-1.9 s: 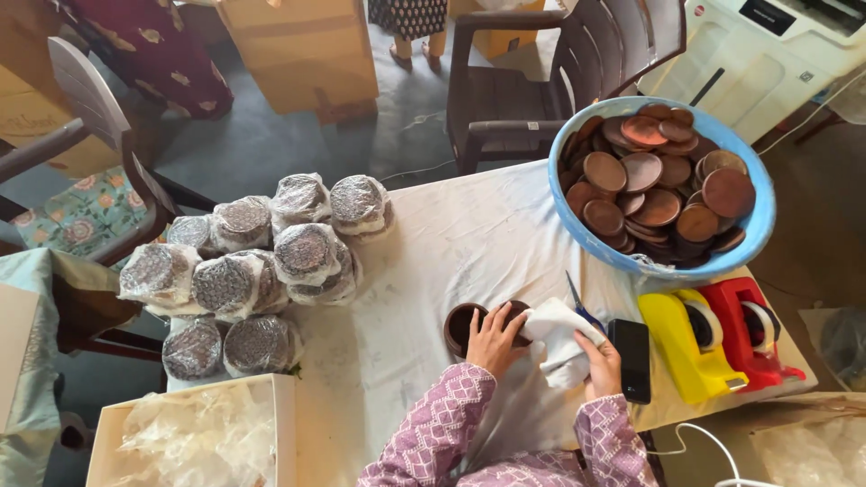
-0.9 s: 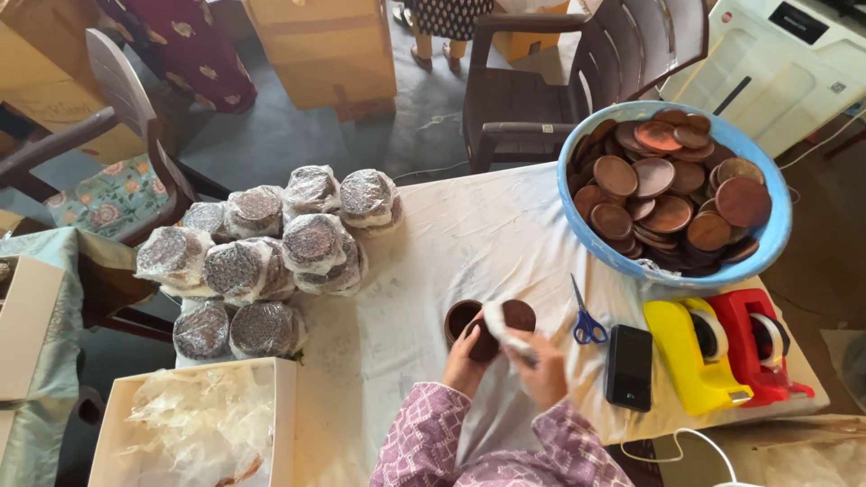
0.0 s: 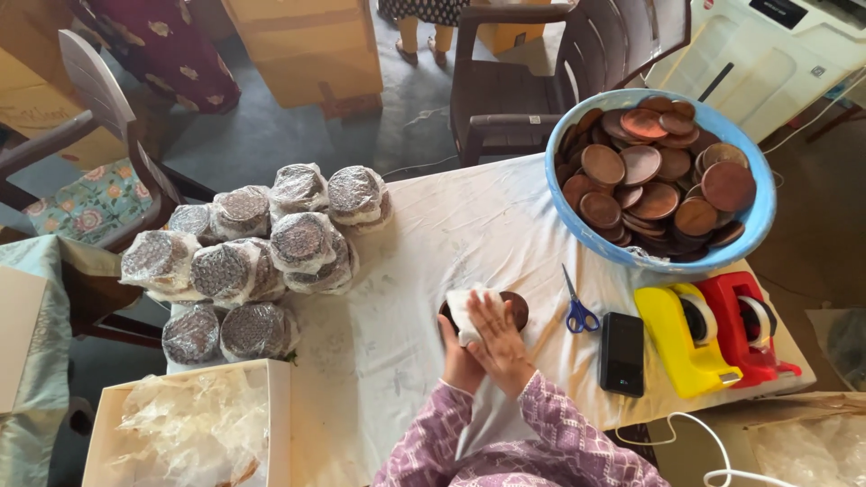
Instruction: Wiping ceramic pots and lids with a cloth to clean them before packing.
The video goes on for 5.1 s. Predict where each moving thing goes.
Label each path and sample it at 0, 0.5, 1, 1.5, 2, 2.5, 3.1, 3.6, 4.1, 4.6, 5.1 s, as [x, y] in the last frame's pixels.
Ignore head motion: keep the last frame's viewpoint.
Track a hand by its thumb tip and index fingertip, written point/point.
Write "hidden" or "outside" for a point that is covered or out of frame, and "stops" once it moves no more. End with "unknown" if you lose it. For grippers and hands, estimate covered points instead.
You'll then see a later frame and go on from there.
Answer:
white wiping cloth: [467, 313] [461, 304] [468, 313] [461, 309] [476, 299] [491, 294] [485, 315] [471, 319] [493, 313] [505, 333] [467, 333]
round brown lid: hidden hidden [459, 295] [457, 292] [468, 320] [471, 327] [476, 335] [475, 331] [475, 327] stops
left hand: [440, 318]/[478, 295] [432, 299]/[478, 283] [421, 294]/[472, 280] [419, 299]/[466, 285] [453, 316]/[481, 296] [480, 316]/[495, 295] [479, 327]/[473, 311] [447, 317]/[496, 302] [465, 337]/[484, 305] [474, 321]/[462, 292] [439, 309]/[474, 290]
right hand: [469, 342]/[470, 300] [465, 335]/[462, 307] [469, 347]/[462, 311] [455, 344]/[448, 309] [473, 328]/[472, 294] [492, 319]/[496, 280] [488, 321]/[483, 311] [471, 342]/[484, 299] [507, 323]/[491, 317] [499, 328]/[494, 329] [467, 354]/[475, 320]

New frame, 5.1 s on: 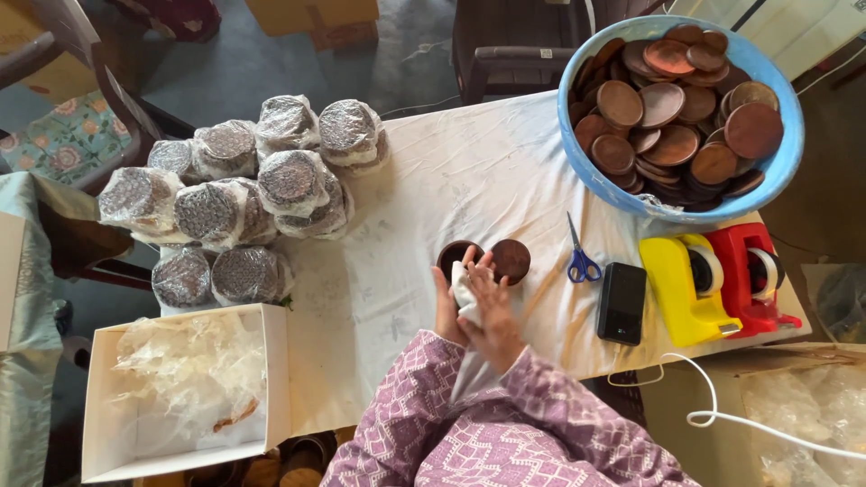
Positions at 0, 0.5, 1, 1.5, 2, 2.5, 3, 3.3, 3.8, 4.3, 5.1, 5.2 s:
white wiping cloth: [464, 291] [470, 299] [472, 295] [477, 294] [480, 292] [502, 307] [457, 323] [495, 280] [502, 304] [506, 302] [552, 302] [552, 290]
round brown lid: [470, 280] [467, 280] [460, 287] [465, 294] [464, 287] [477, 307] [471, 298] [476, 305] [483, 315] [485, 311] hidden hidden
left hand: [436, 266]/[472, 246] [424, 261]/[473, 236] [444, 266]/[473, 245] [450, 272]/[477, 252] [449, 271]/[475, 248] [484, 294]/[465, 257] [423, 289]/[472, 261] [481, 312]/[483, 268] [510, 328]/[486, 276] [494, 337]/[475, 288] [444, 303]/[420, 277] [437, 302]/[416, 279]
right hand: [463, 312]/[472, 277] [471, 314]/[469, 280] [474, 310]/[474, 276] [475, 310]/[476, 273] [473, 316]/[485, 271] [500, 298]/[491, 292] [458, 349]/[461, 299] [513, 279]/[490, 265] [502, 304]/[492, 309] [506, 302]/[495, 305] [555, 288]/[544, 283] [544, 282]/[547, 277]

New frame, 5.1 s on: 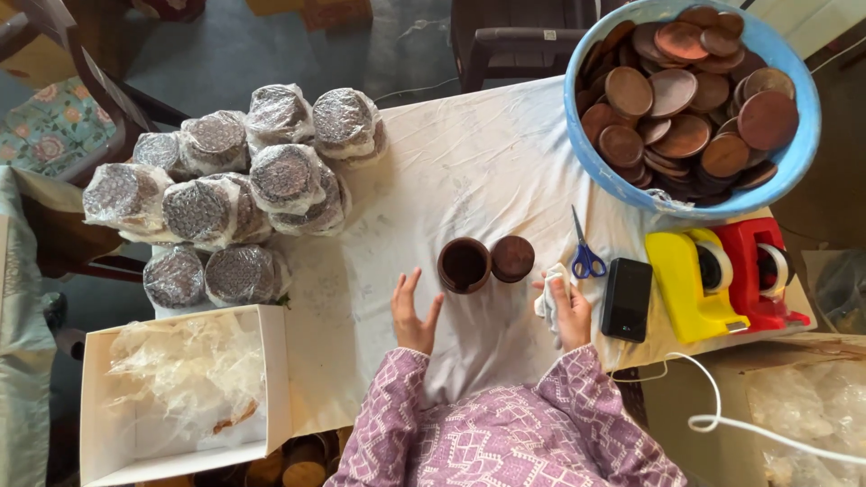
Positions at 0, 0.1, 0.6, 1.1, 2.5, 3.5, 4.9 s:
white wiping cloth: [552, 294] [552, 281] [518, 273] [502, 285] [464, 316] [475, 291] [550, 284]
round brown lid: [511, 257] [511, 257] [514, 255] [469, 311] [452, 308] [465, 299] hidden
round brown lid: hidden hidden hidden [514, 258] [514, 258] [514, 258] [528, 271]
left hand: [441, 296]/[415, 270] [433, 296]/[412, 272] [435, 300]/[431, 284] [445, 286]/[464, 267] [431, 277]/[452, 253] [451, 274]/[477, 256] [539, 456]/[563, 449]
right hand: [555, 280]/[544, 273] [544, 274]/[546, 267] [523, 283]/[514, 255] [487, 292]/[500, 273] [465, 338]/[464, 297] [483, 313]/[489, 276] [552, 268]/[548, 260]

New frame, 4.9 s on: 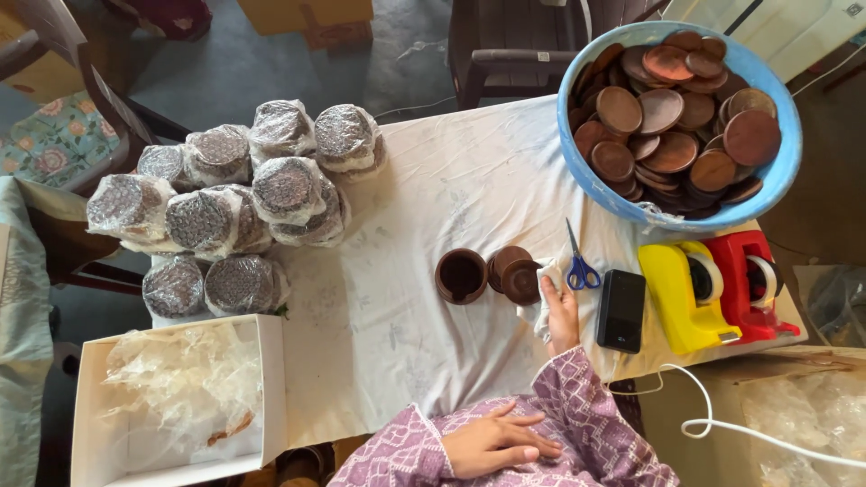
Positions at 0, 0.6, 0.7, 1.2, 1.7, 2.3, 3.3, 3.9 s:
white wiping cloth: [545, 295] [540, 285] [533, 282] [470, 306] [457, 309] [496, 282] [489, 288] [463, 297]
round brown lid: [524, 281] [518, 281] [511, 287] [461, 301] [457, 281] [484, 301] hidden hidden
left hand: [535, 462]/[558, 456] [523, 402]/[544, 405] [480, 328]/[501, 318] [446, 273]/[473, 254] [430, 265]/[449, 244] [481, 288]/[471, 256] [504, 307]/[472, 269] [442, 274]/[471, 258]
right hand: [548, 279]/[543, 271] [536, 276]/[534, 266] [531, 279]/[529, 267] [472, 326]/[472, 290] [464, 333]/[459, 291] [502, 293]/[494, 283] [497, 293]/[481, 281] [463, 320]/[457, 288]

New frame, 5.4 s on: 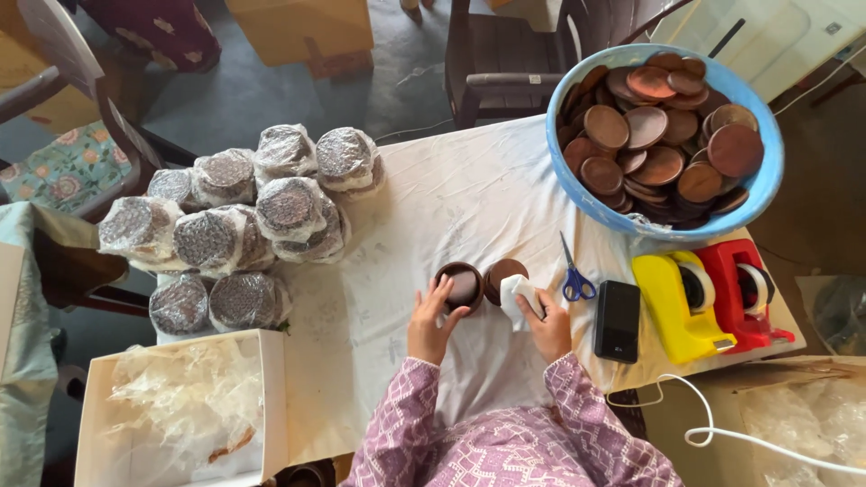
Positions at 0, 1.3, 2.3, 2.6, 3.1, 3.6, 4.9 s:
white wiping cloth: [520, 298] [499, 294] [474, 295] [461, 318] [478, 298] [471, 300] [500, 303]
round brown lid: [506, 277] [456, 315] [457, 304] [457, 301] [473, 317] [459, 310] [478, 309]
left hand: [466, 310]/[450, 278] [436, 292]/[462, 275] [461, 292]/[488, 276] [441, 284]/[464, 265] [452, 296]/[456, 269] [436, 288]/[472, 270] [463, 290]/[458, 266]
right hand: [518, 297]/[525, 289] [495, 294]/[499, 273] [475, 322]/[471, 288] [462, 352]/[466, 303] [478, 309]/[477, 294] [476, 320]/[478, 292] [497, 310]/[491, 301]

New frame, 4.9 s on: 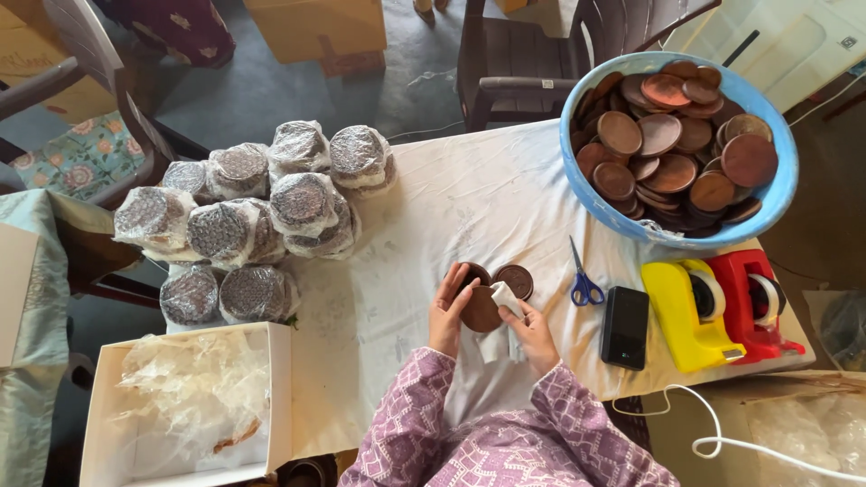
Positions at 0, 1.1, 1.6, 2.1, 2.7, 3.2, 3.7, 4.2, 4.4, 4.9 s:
white wiping cloth: [505, 303] [477, 296] [505, 300] [489, 290] [494, 291] [514, 305] [485, 306] [518, 301] [511, 304] [478, 311]
round brown lid: [482, 308] hidden [484, 311] hidden hidden [483, 303] [492, 302] [500, 302] [491, 303] [469, 302]
left hand: [468, 289]/[463, 264] [504, 309]/[485, 271] [484, 304]/[484, 281] [464, 295]/[486, 272] [466, 307]/[480, 274] [487, 300]/[477, 272] [461, 294]/[488, 281] [510, 322]/[505, 288] [487, 299]/[476, 273] [454, 287]/[472, 268]
right hand: [501, 310]/[495, 300] [505, 307]/[492, 295] [502, 309]/[498, 296] [492, 313]/[497, 273] [498, 315]/[495, 290] [508, 305]/[503, 294] [479, 327]/[487, 294] [517, 294]/[505, 287] [508, 299]/[496, 291] [470, 337]/[479, 295]

